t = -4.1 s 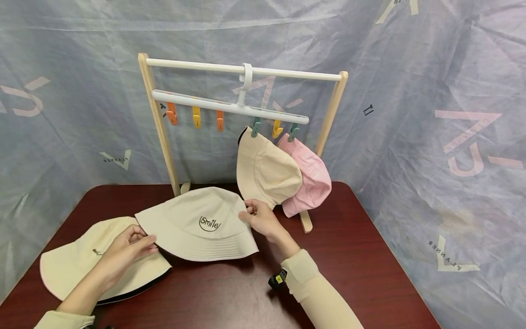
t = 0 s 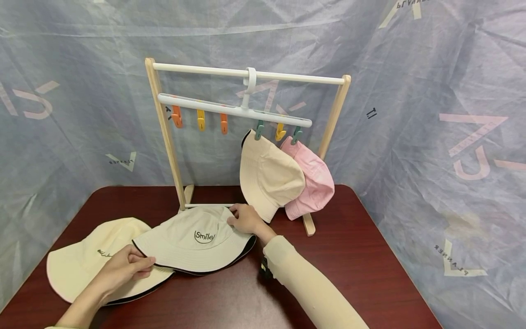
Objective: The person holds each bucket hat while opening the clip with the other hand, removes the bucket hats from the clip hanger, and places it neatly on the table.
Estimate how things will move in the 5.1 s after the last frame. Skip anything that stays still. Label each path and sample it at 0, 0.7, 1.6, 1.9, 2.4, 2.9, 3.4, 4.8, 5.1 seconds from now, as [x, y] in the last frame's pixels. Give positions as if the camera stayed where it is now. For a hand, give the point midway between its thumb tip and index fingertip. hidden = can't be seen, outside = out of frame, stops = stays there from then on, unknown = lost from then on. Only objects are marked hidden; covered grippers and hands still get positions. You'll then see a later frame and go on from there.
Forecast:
left hand: [149, 260] [134, 240] [160, 205] [170, 192] [190, 178] [208, 165] [223, 155] [246, 143] [247, 143]
right hand: [228, 215] [233, 210] [257, 175] [266, 165] [275, 155] [279, 150] [282, 147] stops

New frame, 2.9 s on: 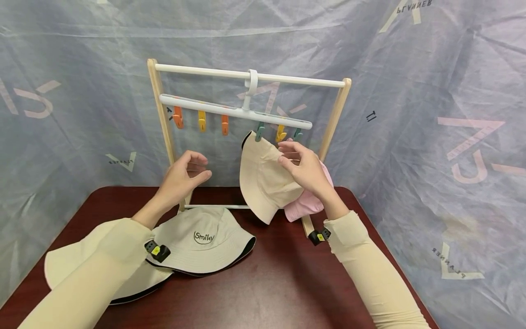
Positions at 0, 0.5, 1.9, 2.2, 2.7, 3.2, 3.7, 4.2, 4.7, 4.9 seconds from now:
left hand: [209, 166] [224, 156] [247, 144] stops
right hand: [279, 151] [283, 149] [285, 150] [283, 150] [279, 149] [272, 142] [266, 135] [263, 129] stops

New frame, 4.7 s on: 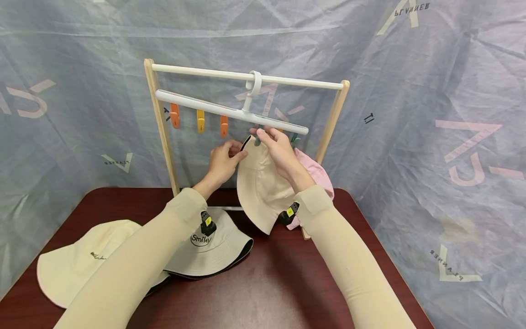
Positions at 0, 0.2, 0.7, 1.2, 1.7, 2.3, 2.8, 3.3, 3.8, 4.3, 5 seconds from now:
plain beige bucket hat: [265, 185] [264, 185] [265, 186] [264, 187] [264, 187] [263, 187] [263, 189] [262, 191] [261, 194] [260, 197] [258, 200]
left hand: [245, 149] [246, 149] [246, 150] [246, 151] [247, 151] [247, 152] [247, 152] [246, 156] [244, 160] [241, 163] [238, 167]

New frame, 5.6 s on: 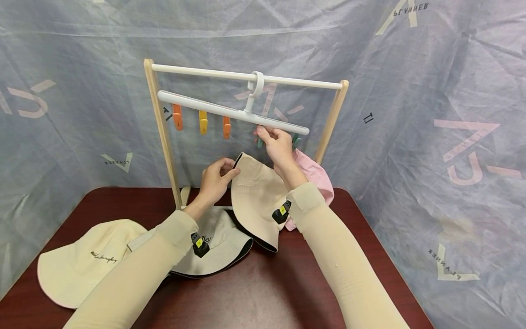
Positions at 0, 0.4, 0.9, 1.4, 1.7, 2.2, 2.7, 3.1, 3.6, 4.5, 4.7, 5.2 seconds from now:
right hand: [257, 128] [257, 128] [257, 128] [256, 128] [256, 129] [256, 129] [256, 129] [256, 129] [259, 129] [263, 137] [264, 140] [271, 153]

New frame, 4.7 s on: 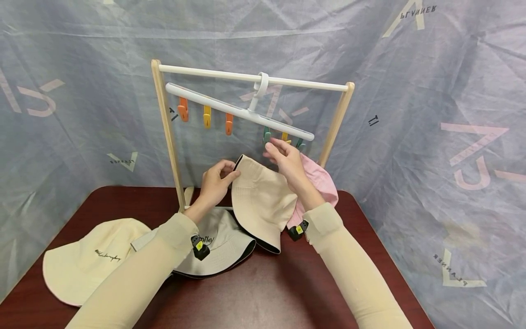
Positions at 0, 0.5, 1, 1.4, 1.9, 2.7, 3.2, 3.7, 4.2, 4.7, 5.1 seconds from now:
plain beige bucket hat: [262, 201] [262, 201] [262, 202] [261, 202] [261, 202] [260, 202] [260, 202] [260, 203] [261, 206] [265, 210] [268, 213]
left hand: [239, 170] [238, 170] [236, 170] [237, 170] [235, 171] [233, 173] [233, 173] [231, 175] [226, 181] [226, 193] [226, 202]
right hand: [268, 142] [275, 155] [291, 171] [296, 184] [297, 198] [289, 216] [283, 221] [285, 223] [293, 220] [301, 215] [305, 214]

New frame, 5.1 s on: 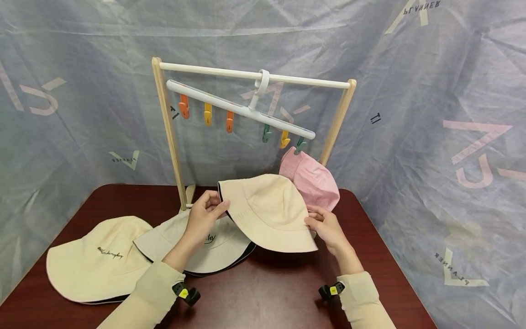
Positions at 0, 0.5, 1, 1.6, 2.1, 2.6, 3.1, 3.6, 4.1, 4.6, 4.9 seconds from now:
plain beige bucket hat: [269, 212] [271, 219] [276, 226] [282, 231] [285, 233] [286, 234] [285, 238] stops
left hand: [227, 200] [227, 215] [229, 228] [238, 233] [243, 240] [243, 241] [241, 244] [238, 242] stops
right hand: [306, 213] [310, 214] [312, 216] [317, 217] [318, 218] [318, 216] [314, 220] stops

